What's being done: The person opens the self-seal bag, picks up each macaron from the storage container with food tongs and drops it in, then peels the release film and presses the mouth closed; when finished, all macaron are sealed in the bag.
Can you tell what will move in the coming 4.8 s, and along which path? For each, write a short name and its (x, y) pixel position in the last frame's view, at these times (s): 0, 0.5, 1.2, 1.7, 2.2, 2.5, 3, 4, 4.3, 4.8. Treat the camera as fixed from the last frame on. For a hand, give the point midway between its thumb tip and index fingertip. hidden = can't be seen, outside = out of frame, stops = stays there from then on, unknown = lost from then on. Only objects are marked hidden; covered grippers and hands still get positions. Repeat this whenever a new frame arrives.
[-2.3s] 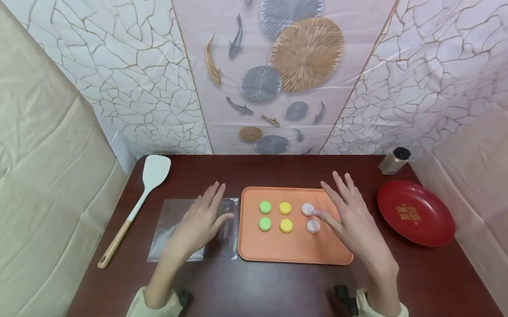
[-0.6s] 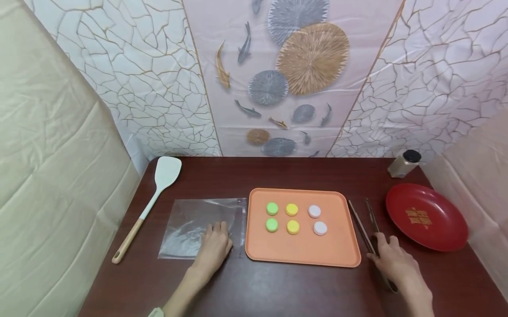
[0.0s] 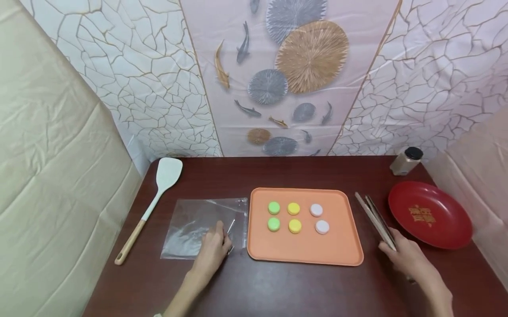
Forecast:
metal food tongs: (383, 234) (362, 227) (350, 225) (323, 225) (274, 234) (265, 234) (250, 235) (222, 229) stops
pale lilac macaron: (316, 210) (316, 210) (316, 210) (287, 211) (238, 228) (228, 228) (214, 228) (183, 228) stops
right hand: (385, 234) (373, 236) (362, 232) (336, 231) (282, 237) (272, 235) (257, 235) (230, 228) stops

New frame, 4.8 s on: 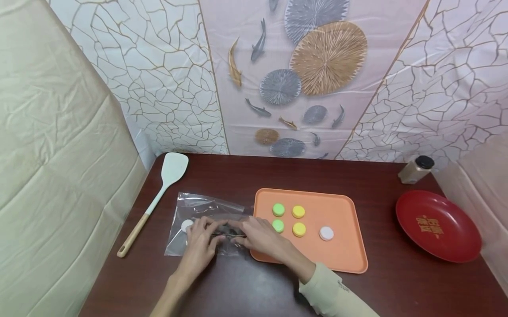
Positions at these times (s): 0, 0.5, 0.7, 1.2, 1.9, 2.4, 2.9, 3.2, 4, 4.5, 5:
metal food tongs: (227, 231) (237, 234) (254, 241) (313, 238) (369, 255) (369, 256) (338, 245) (323, 243) (271, 234) (252, 229) (234, 225)
pale lilac macaron: (326, 232) (326, 232) (326, 232) (326, 232) (326, 232) (327, 233) (298, 225) (283, 227) (234, 226) (217, 219) (200, 212)
left hand: (232, 229) (231, 233) (228, 233) (227, 234) stops
right hand: (234, 230) (247, 233) (270, 244) (328, 247) (384, 264) (386, 266) (357, 253) (340, 251) (285, 240) (266, 234) (247, 226)

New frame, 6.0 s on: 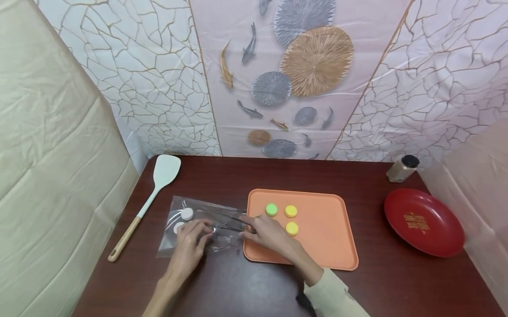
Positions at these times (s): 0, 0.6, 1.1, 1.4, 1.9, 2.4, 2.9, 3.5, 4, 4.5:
metal food tongs: (228, 224) (286, 236) (329, 240) (330, 242) (330, 244) (307, 239) (274, 233) (243, 234) (233, 234) (237, 234)
yellow macaron: (292, 228) (292, 228) (292, 228) (292, 228) (291, 230) (268, 227) (238, 223) (209, 227) hidden hidden
right hand: (244, 225) (304, 240) (342, 246) (345, 249) (343, 251) (321, 244) (287, 236) (255, 237) (244, 235) (249, 235)

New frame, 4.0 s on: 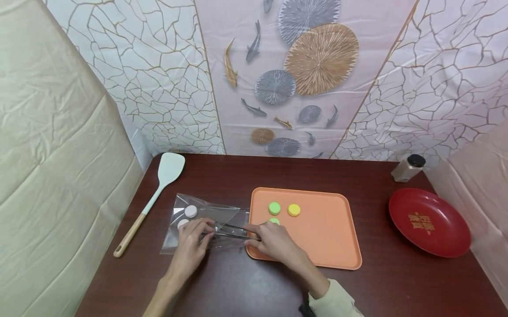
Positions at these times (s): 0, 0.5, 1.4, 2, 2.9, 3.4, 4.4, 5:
metal food tongs: (236, 232) (240, 232) (314, 224) (328, 230) (313, 234) (276, 237) (243, 224) (237, 223)
yellow macaron: (294, 210) (294, 210) (294, 210) (294, 210) (274, 217) (238, 227) (210, 211) (206, 210)
right hand: (247, 233) (252, 233) (329, 235) (342, 241) (326, 241) (291, 241) (254, 227) (249, 226)

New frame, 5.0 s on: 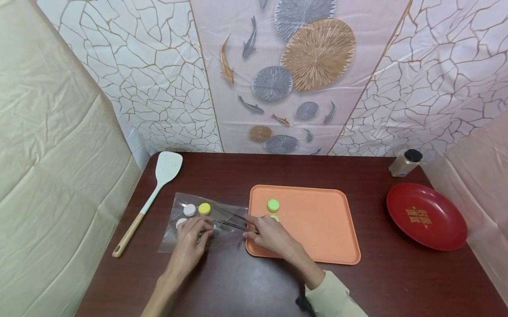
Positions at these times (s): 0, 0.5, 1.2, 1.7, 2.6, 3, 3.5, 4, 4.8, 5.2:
metal food tongs: (236, 221) (273, 231) (310, 239) (311, 237) (277, 233) (255, 234) (250, 235) (280, 227) (306, 222) (300, 227)
green macaron: (275, 218) (275, 218) (275, 218) (273, 222) (239, 221) (218, 224) stops
right hand: (248, 224) (288, 237) (323, 245) (323, 245) (291, 238) (268, 236) (262, 237) (293, 233) (317, 229) (311, 234)

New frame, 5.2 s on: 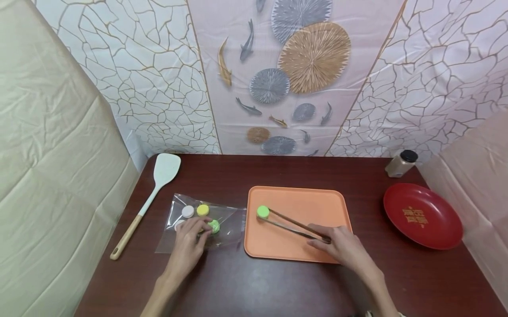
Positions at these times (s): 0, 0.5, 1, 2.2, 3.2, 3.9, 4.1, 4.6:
metal food tongs: (298, 227) (264, 228) (258, 226) (266, 225) (376, 243) stops
green macaron: (263, 211) (228, 218) (224, 218) (218, 213) stops
left hand: (217, 232) (218, 230) (215, 226) (218, 227) (234, 197) (240, 205) (237, 207) (231, 203)
right hand: (309, 235) (277, 231) (270, 231) (281, 230) (385, 253) (284, 259) (249, 271) (227, 246)

